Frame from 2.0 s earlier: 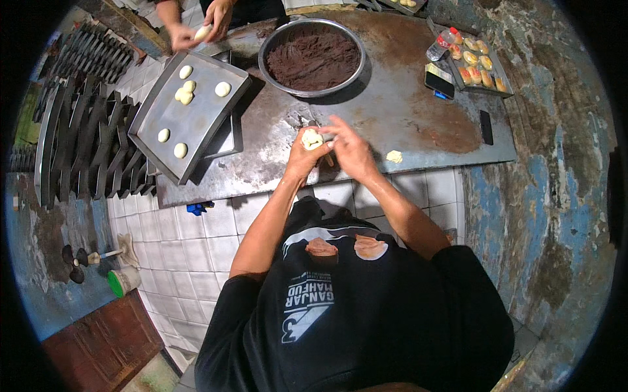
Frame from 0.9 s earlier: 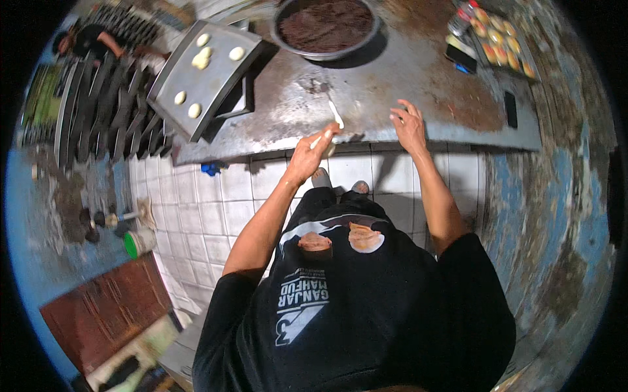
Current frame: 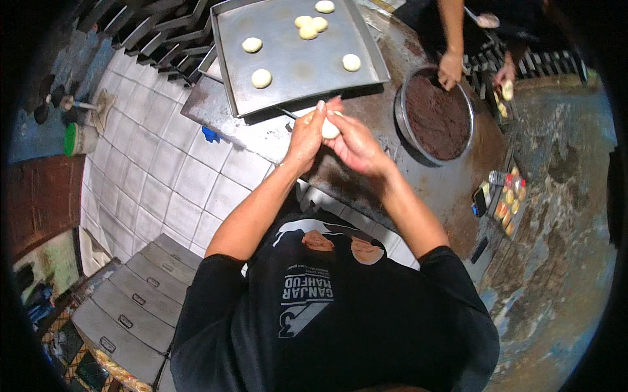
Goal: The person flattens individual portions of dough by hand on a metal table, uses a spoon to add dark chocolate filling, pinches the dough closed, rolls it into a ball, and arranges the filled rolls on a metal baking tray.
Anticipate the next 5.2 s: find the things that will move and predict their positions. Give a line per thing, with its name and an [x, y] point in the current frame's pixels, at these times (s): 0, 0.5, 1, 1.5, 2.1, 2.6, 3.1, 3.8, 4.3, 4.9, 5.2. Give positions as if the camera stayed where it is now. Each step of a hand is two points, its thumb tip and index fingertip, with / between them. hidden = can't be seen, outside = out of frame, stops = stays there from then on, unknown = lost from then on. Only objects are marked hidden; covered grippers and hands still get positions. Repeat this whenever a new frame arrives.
metal spoon: [407, 212] [407, 212] [407, 212] [407, 212] [407, 212] [388, 165] [412, 125] [403, 163] hidden hidden hidden
pale dough ball: [330, 127] [317, 93] [306, 66] stops
pale dough ball: [308, 32] [308, 32] [323, 36] [355, 130] [371, 223] [367, 163] [383, 113] [379, 146] [400, 204] [381, 203] [362, 194]
left hand: [323, 103]/[339, 106] [254, 82]/[251, 70] [279, 62]/[279, 51] [350, 118]/[352, 116] [368, 223]/[371, 213] [377, 182]/[376, 156] [392, 123]/[392, 107] [381, 162]/[390, 140] [418, 214]/[416, 209] [404, 222]/[407, 207] [394, 218]/[394, 190]
right hand: [332, 111]/[320, 113] [301, 81]/[292, 66] [327, 27]/[331, 28] [359, 130]/[367, 115] [383, 232]/[383, 225] [386, 179]/[383, 179] [419, 134]/[413, 135] [402, 171]/[412, 161] [411, 218]/[422, 207] [422, 227]/[446, 207] [390, 208]/[392, 187]

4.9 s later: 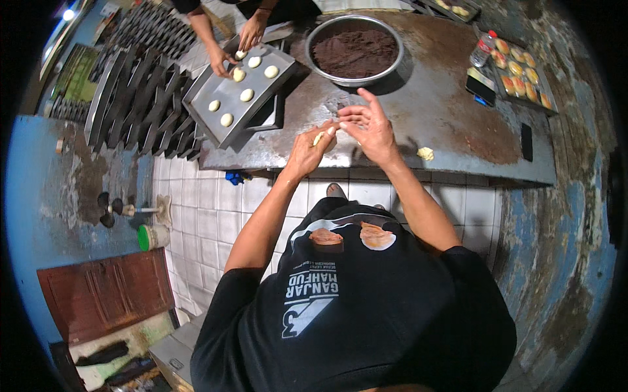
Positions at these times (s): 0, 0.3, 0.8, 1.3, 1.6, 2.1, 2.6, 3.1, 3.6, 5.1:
metal spoon: hidden hidden hidden hidden hidden hidden [331, 119] [334, 91] [336, 72] hidden
pale dough ball: [321, 137] [299, 139] [245, 119] [237, 75] [238, 70] [240, 61] stops
pale dough ball: [233, 75] [233, 75] [233, 75] [233, 75] [233, 75] [232, 96] [309, 127] [304, 147] [290, 80] [328, 129]
left hand: [334, 133]/[336, 123] [306, 131]/[308, 117] [222, 106]/[235, 102] [188, 142]/[192, 139] [191, 142]/[194, 139] [218, 113]/[222, 110] [306, 112]/[314, 126] [316, 153]/[318, 142] [306, 91]/[301, 82] [345, 126]/[348, 127]
right hand: [345, 124]/[355, 92] [306, 129]/[300, 115] [221, 109]/[223, 114] [221, 82]/[225, 72] [218, 82]/[223, 74] [240, 98]/[245, 93] [314, 134]/[314, 128] [334, 131]/[334, 129] [340, 78]/[344, 80] [345, 133]/[351, 114]

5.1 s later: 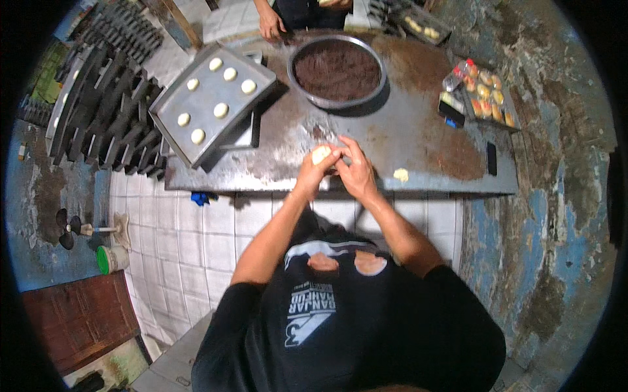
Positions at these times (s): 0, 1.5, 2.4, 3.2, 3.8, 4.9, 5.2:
pale dough ball: [321, 154] [181, 136] [166, 108] stops
left hand: [337, 151]/[338, 151] [179, 134]/[185, 129] [162, 169]/[162, 165] [176, 162]/[175, 158] [190, 152]/[197, 159] [204, 155]/[204, 159] [206, 158]/[204, 163]
right hand: [336, 157]/[341, 139] [185, 129]/[184, 135] [183, 86]/[188, 84] [214, 107]/[218, 93] [296, 205]/[301, 200] [233, 147]/[239, 148] [198, 106]/[203, 107]

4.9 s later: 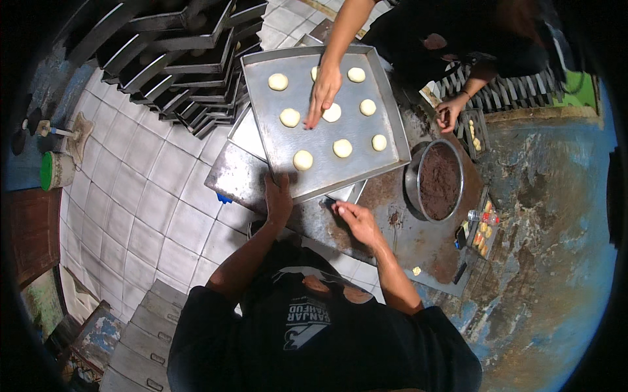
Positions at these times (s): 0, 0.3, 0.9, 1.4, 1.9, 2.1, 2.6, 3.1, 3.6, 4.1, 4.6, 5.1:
square metal baking tray: [325, 118] [323, 118] [320, 132] [318, 181] hidden hidden hidden hidden hidden hidden hidden hidden
pale dough ball: hidden hidden hidden hidden hidden hidden hidden hidden [341, 142] [339, 144] [391, 243] [379, 279]
left hand: [286, 178]/[275, 173] [288, 183]/[272, 179] [265, 203]/[262, 195] [228, 316]/[213, 293] unknown
right hand: [342, 210]/[338, 206] [339, 139]/[336, 136] [403, 175]/[402, 172] [434, 234]/[433, 203] [469, 77]/[435, 25] unknown

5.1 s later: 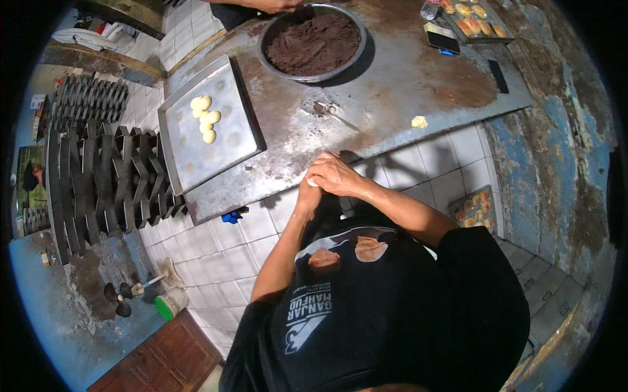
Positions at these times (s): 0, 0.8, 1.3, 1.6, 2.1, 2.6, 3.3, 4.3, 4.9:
metal spoon: [342, 120] [333, 70] [325, 74] [309, 69] [322, 101] [354, 138] stops
pale dough ball: [313, 180] [277, 91] [269, 96] [286, 81] [304, 108] [315, 113] [346, 116] [289, 209] [243, 188]
left hand: [323, 176]/[321, 167] [298, 99]/[287, 89] [286, 99]/[274, 93] [302, 81]/[284, 78] [317, 112]/[309, 101] [332, 120]/[317, 102] [360, 102]/[355, 94] [300, 202]/[287, 184] [221, 179]/[236, 163]
right hand: [311, 174]/[310, 171] [341, 75]/[345, 76] [330, 72]/[329, 74] [320, 72]/[313, 69] [338, 103]/[330, 108] [336, 101]/[331, 92] [366, 111]/[377, 87] [296, 198]/[275, 188] [233, 179]/[232, 186]

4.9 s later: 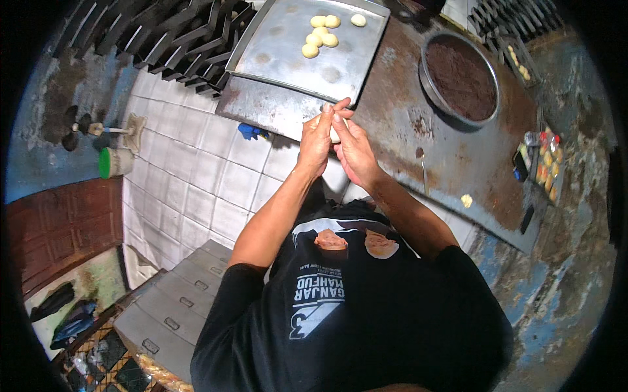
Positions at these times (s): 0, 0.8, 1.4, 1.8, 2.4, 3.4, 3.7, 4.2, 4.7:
metal spoon: [423, 169] [423, 169] [423, 169] [423, 169] [421, 165] [448, 98] [440, 86] [433, 129] [415, 167]
pale dough ball: [335, 130] [310, 86] [297, 64] stops
pale dough ball: [310, 50] [310, 50] [307, 101] [400, 155] [391, 151] [409, 84] [423, 83] [402, 99] [432, 125]
left hand: [328, 105]/[346, 103] [240, 110]/[240, 100] [290, 92]/[297, 92] [411, 134]/[407, 150] [401, 161]/[403, 152] [421, 91]/[420, 78] [436, 87]/[428, 71] [416, 110]/[417, 96] [449, 141]/[444, 123]
right hand: [339, 116]/[322, 117] [295, 73]/[288, 63] [309, 100]/[316, 95] [400, 160]/[401, 152] [421, 175]/[425, 173] [456, 106]/[451, 110] [437, 108]/[439, 101] [436, 138]/[430, 139] [458, 143]/[465, 122]

